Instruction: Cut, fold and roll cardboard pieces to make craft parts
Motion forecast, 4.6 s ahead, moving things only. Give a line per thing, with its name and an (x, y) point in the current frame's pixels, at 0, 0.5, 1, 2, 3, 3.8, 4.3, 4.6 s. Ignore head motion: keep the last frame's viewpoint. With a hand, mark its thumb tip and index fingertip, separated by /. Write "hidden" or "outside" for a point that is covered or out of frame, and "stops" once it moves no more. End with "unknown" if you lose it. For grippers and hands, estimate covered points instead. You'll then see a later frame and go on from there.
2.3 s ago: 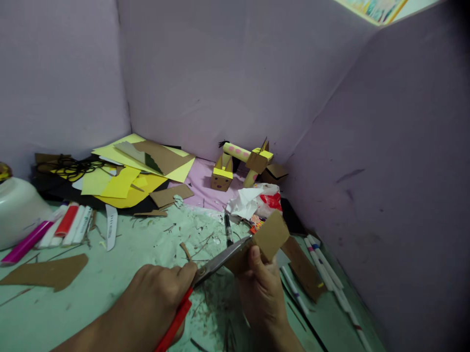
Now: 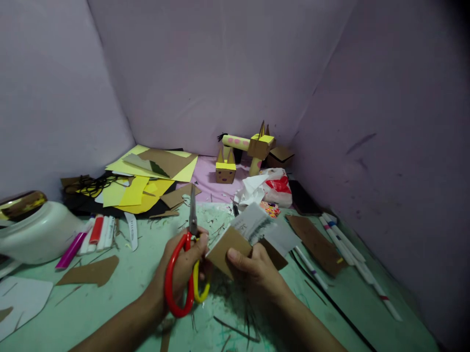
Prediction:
scissors with red and yellow handles: (192, 233) (194, 233) (193, 231) (197, 238) (199, 239) (209, 251) (214, 257) (215, 257)
folded cardboard strip with green and white print: (238, 242) (233, 248) (231, 244) (251, 244) (253, 239) (273, 236) stops
left hand: (214, 240)/(210, 239) (213, 254)/(208, 236) (214, 249)/(208, 234) (217, 261)/(211, 241) (212, 250)/(212, 240) unknown
right hand: (229, 251)/(223, 244) (223, 261)/(214, 245) (224, 268)/(210, 243) (238, 245)/(237, 235) (240, 240)/(241, 228) (255, 236)/(260, 216) (254, 236)/(262, 219) (253, 236)/(264, 222)

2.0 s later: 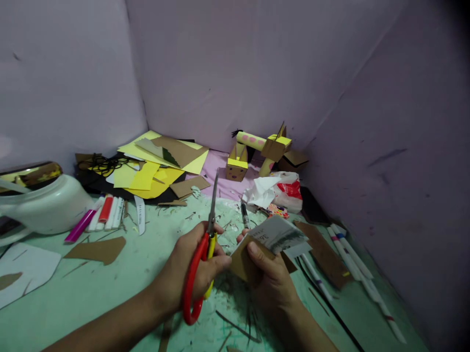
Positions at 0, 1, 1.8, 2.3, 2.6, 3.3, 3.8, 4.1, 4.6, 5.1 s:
scissors with red and yellow handles: (210, 231) (213, 232) (219, 245) (222, 252) (223, 252) (221, 256) (222, 254) (198, 224) (190, 217) (190, 217)
folded cardboard strip with green and white print: (263, 244) (266, 239) (288, 239) (287, 240) (287, 239) (286, 238) (283, 237) (272, 236) (242, 249) (233, 257)
left hand: (227, 257)/(221, 235) (223, 245)/(223, 235) unknown
right hand: (251, 244)/(248, 233) (253, 239)/(253, 227) (270, 237)/(274, 217) (270, 237)/(277, 221) (269, 236)/(279, 224) (269, 235)/(275, 226) (267, 231)/(272, 223) (260, 234)/(264, 218) (230, 254)/(231, 239) (226, 264)/(225, 248)

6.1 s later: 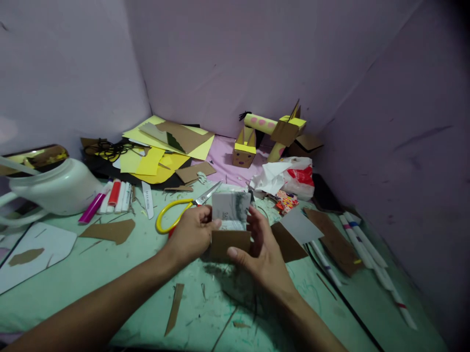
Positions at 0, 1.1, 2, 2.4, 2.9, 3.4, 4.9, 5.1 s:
folded cardboard strip with green and white print: (231, 228) (231, 253) (241, 241) (240, 242) (238, 246) (229, 232) (244, 255) (243, 259)
folded brown and white cardboard strip: (295, 234) (295, 234) (295, 234) (295, 234) (295, 234) (304, 254) (249, 291) (248, 296)
left hand: (228, 225)/(221, 223) (225, 228)/(219, 230) (229, 216)/(220, 228) (234, 220)/(227, 226) (235, 223)/(222, 228) (220, 209)/(214, 216) (226, 278)/(226, 233) (223, 279)/(231, 236)
right hand: (230, 249)/(243, 212) (253, 306)/(232, 309) (260, 287)/(253, 241) (257, 282)/(243, 244) (298, 257)/(305, 240) (323, 275)/(313, 260) (257, 310)/(259, 236) (253, 300)/(257, 235)

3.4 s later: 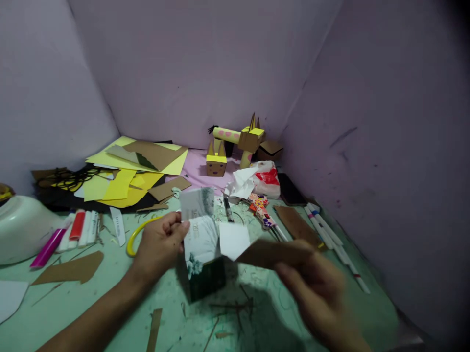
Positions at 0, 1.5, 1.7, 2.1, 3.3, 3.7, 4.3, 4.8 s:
folded cardboard strip with green and white print: (201, 243) (217, 264) (216, 268) (219, 273) (216, 272) (216, 270) (215, 259) (216, 263)
folded brown and white cardboard strip: (261, 250) (223, 298) (222, 303) (221, 306) (218, 299) (218, 298) (217, 285) (218, 291)
left hand: (190, 223)/(185, 231) (202, 291)/(200, 246) (199, 293)/(204, 247) (186, 307)/(208, 251) (211, 302)/(211, 252) (211, 296)/(211, 249) (212, 279)/(194, 230) (212, 293)/(196, 235)
right hand: (279, 266)/(268, 254) (232, 315)/(230, 242) (229, 306)/(227, 241) (246, 302)/(229, 249) (225, 301)/(222, 264) (227, 299)/(233, 235) (209, 296)/(222, 237) (208, 307)/(221, 236)

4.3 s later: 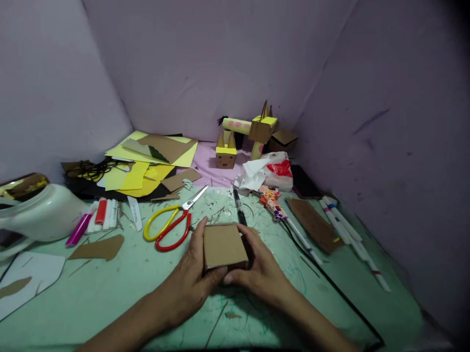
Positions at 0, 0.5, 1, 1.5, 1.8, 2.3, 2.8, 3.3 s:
folded cardboard strip with green and white print: (224, 246) (225, 250) (218, 207) (219, 205) (219, 204) (226, 200) (225, 201) (221, 199)
folded brown and white cardboard strip: (226, 271) (228, 277) (220, 221) (219, 220) (220, 219) (227, 212) (226, 212) (222, 210)
left hand: (221, 265)/(204, 219) (222, 277)/(206, 223) (221, 197)/(209, 185) (200, 192)/(204, 185) (208, 195)/(210, 193) (228, 228)/(209, 187) (230, 228)/(210, 188) (221, 213)/(208, 189)
right hand: (219, 280)/(231, 227) (218, 290)/(231, 225) (214, 242)/(229, 181) (214, 242)/(223, 192) (214, 235)/(225, 188) (226, 220)/(233, 184) (225, 220)/(233, 184) (219, 227)/(228, 186)

